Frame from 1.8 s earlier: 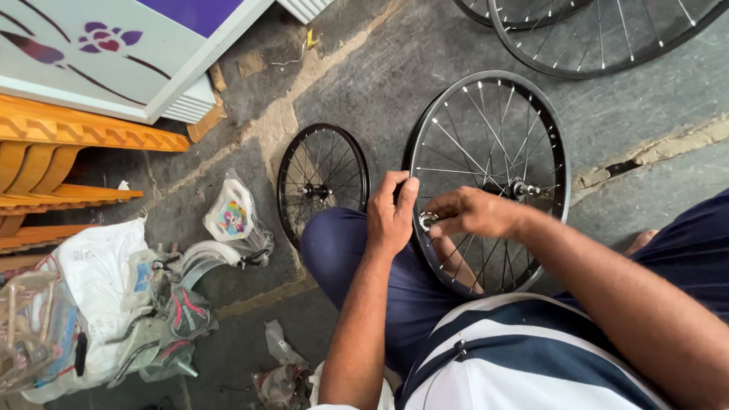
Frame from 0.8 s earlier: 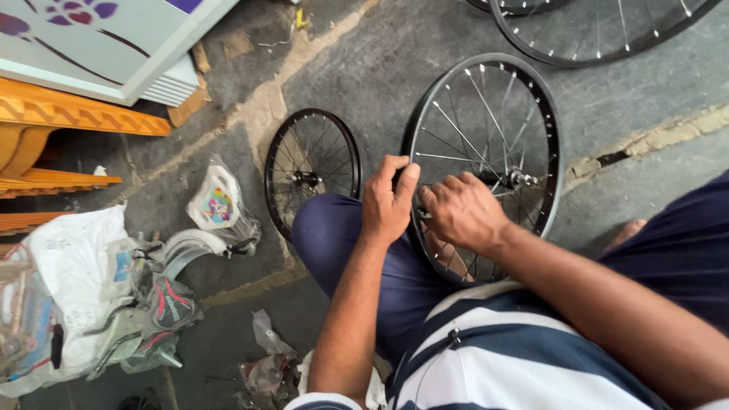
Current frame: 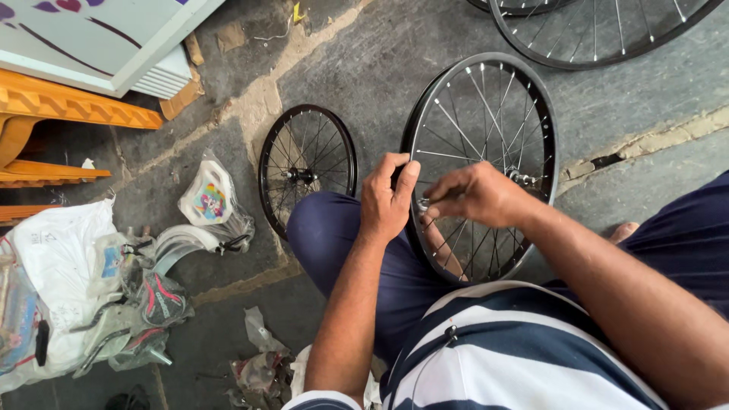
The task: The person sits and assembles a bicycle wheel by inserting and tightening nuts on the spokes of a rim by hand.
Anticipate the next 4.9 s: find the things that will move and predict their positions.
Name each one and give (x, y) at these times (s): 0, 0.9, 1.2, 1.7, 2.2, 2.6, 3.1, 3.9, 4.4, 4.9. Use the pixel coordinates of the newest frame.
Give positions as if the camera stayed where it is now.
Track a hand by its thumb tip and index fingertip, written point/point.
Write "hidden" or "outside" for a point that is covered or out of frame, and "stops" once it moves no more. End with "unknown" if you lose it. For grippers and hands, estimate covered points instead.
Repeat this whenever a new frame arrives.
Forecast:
black spoked bicycle wheel: (482, 171) (482, 170) (487, 168) (491, 169) (491, 173) (490, 174) (487, 170) (488, 181) (492, 162) (505, 165)
small round metal spoke wrench: (424, 205) (429, 210) (432, 208) (433, 206) (432, 211) (431, 213) (430, 214) (436, 181) (441, 157) (432, 180)
left hand: (414, 165)/(408, 161) (419, 164)/(411, 159) (419, 165)/(411, 161) (422, 166)/(414, 161) (424, 170)/(417, 165) (422, 167)/(414, 162) (418, 166)/(411, 163) (425, 133)/(418, 118) (412, 158)/(407, 142) (418, 169)/(412, 157)
right hand: (435, 214)/(429, 201) (429, 224)/(421, 204) (430, 228)/(426, 208) (431, 222)/(436, 201) (437, 219)/(422, 198) (433, 223)/(438, 212) (433, 234)/(427, 218) (429, 209)/(431, 203) (441, 165)/(446, 154) (430, 186)/(426, 180)

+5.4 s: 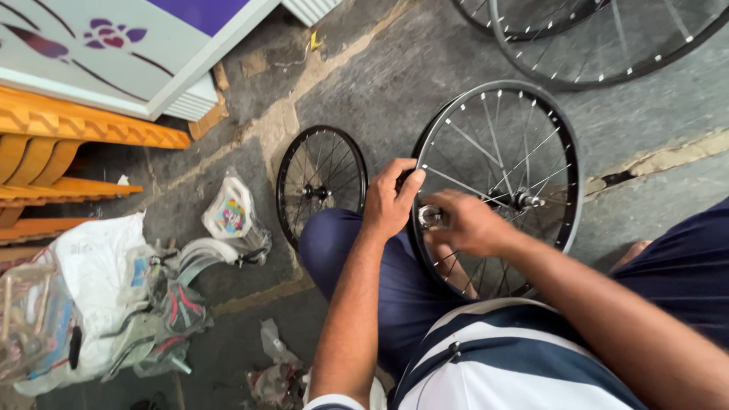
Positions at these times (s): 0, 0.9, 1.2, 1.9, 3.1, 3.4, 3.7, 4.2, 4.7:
right hand: (431, 238)/(424, 201) (430, 224)/(425, 203) (435, 237)/(438, 213) (432, 227)/(440, 212) (429, 226)/(436, 200) (434, 228)/(431, 211) (429, 219)/(429, 213) (431, 223)/(425, 204) (427, 225)/(425, 196)

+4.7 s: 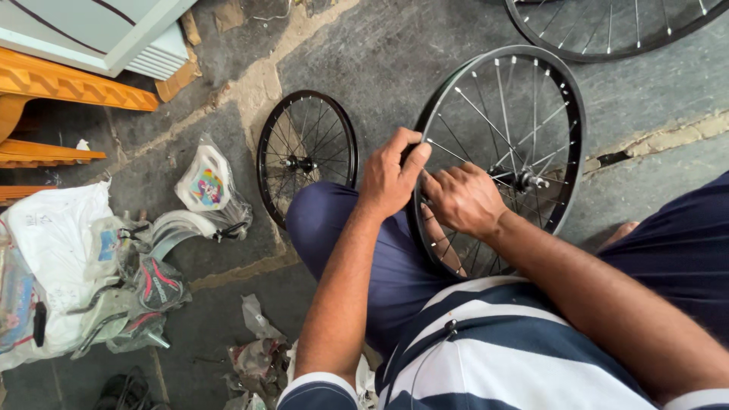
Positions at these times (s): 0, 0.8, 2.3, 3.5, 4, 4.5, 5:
black spoked bicycle wheel: (497, 166) (501, 168) (513, 174) (504, 168) stops
small round metal spoke wrench: (429, 192) (430, 195) hidden (439, 201) stops
left hand: (427, 145)/(419, 139) (426, 144)/(421, 137) (443, 134)/(433, 117) (444, 129)/(438, 119) stops
right hand: (426, 203)/(425, 172) (426, 202)/(436, 187) (442, 191)/(447, 187) (437, 221)/(435, 201) (440, 219)/(440, 192) (435, 212)/(444, 196) (439, 218)/(438, 200)

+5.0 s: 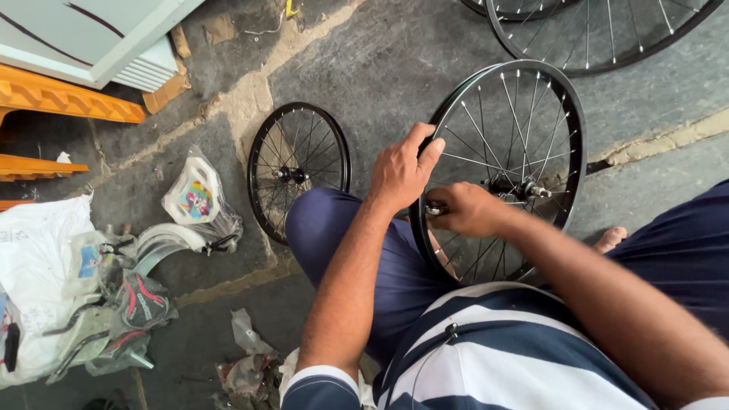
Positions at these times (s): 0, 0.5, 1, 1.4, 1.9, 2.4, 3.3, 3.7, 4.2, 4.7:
right hand: (433, 225)/(432, 209) (431, 206)/(428, 200) (437, 214)/(424, 209) (435, 227)/(433, 198) (425, 213)/(426, 189) (431, 203)/(430, 186) (427, 202)/(429, 199) (444, 213)/(434, 196) (432, 224)/(440, 206) (439, 224)/(437, 209)

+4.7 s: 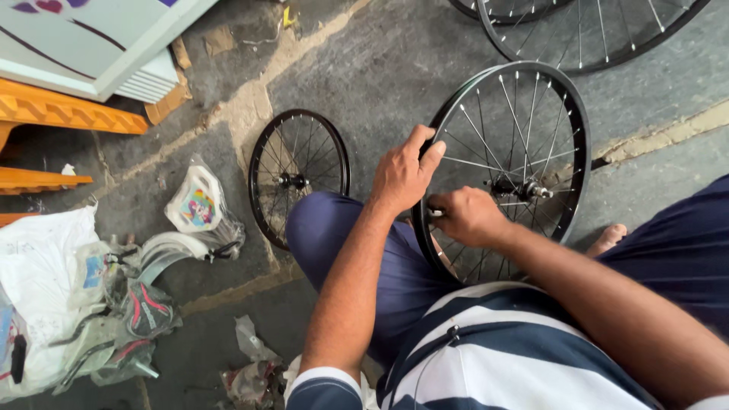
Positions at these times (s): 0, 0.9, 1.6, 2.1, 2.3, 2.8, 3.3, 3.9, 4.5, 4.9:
black spoked bicycle wheel: (502, 178) (513, 174) (518, 175) (512, 174) (512, 176) (521, 164) (520, 166) (526, 176) (520, 177) (516, 175)
small round metal spoke wrench: (435, 211) (442, 210) (437, 214) (437, 211) (436, 210) (449, 165) (437, 171) (444, 176) (433, 179) (433, 176)
left hand: (442, 144)/(432, 135) (438, 144)/(430, 135) (438, 146)/(430, 139) (435, 141)/(428, 134) (430, 145)/(425, 141) (432, 154)/(427, 145) (431, 158)/(427, 150) (436, 164)/(433, 155) (431, 165)/(427, 157) (430, 167)/(429, 157)
right hand: (439, 224)/(436, 208) (441, 205)/(439, 198) (435, 209)/(430, 198) (433, 210)/(440, 201) (435, 210)/(435, 203) (447, 173)/(450, 161) (435, 179)/(442, 163) (438, 191)/(438, 172) stops

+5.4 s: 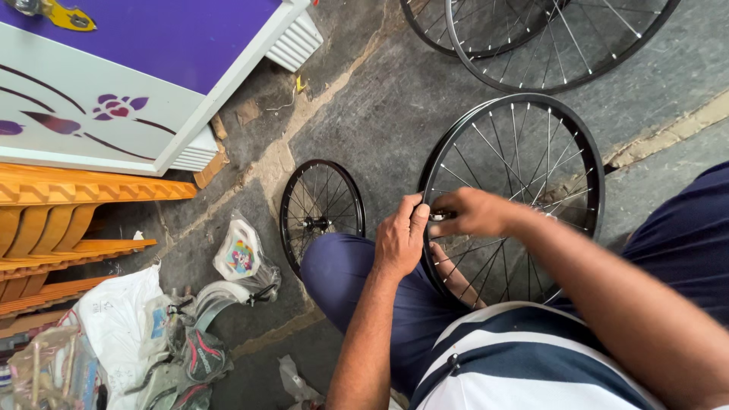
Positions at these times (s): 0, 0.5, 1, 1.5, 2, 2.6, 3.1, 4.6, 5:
right hand: (433, 228)/(439, 217) (441, 228)/(442, 210) (436, 224)/(446, 208) (438, 222)/(440, 206) (441, 214)/(433, 195) (440, 212)/(438, 189) (438, 213)/(444, 206) (441, 217)/(449, 204) (449, 217)/(445, 203)

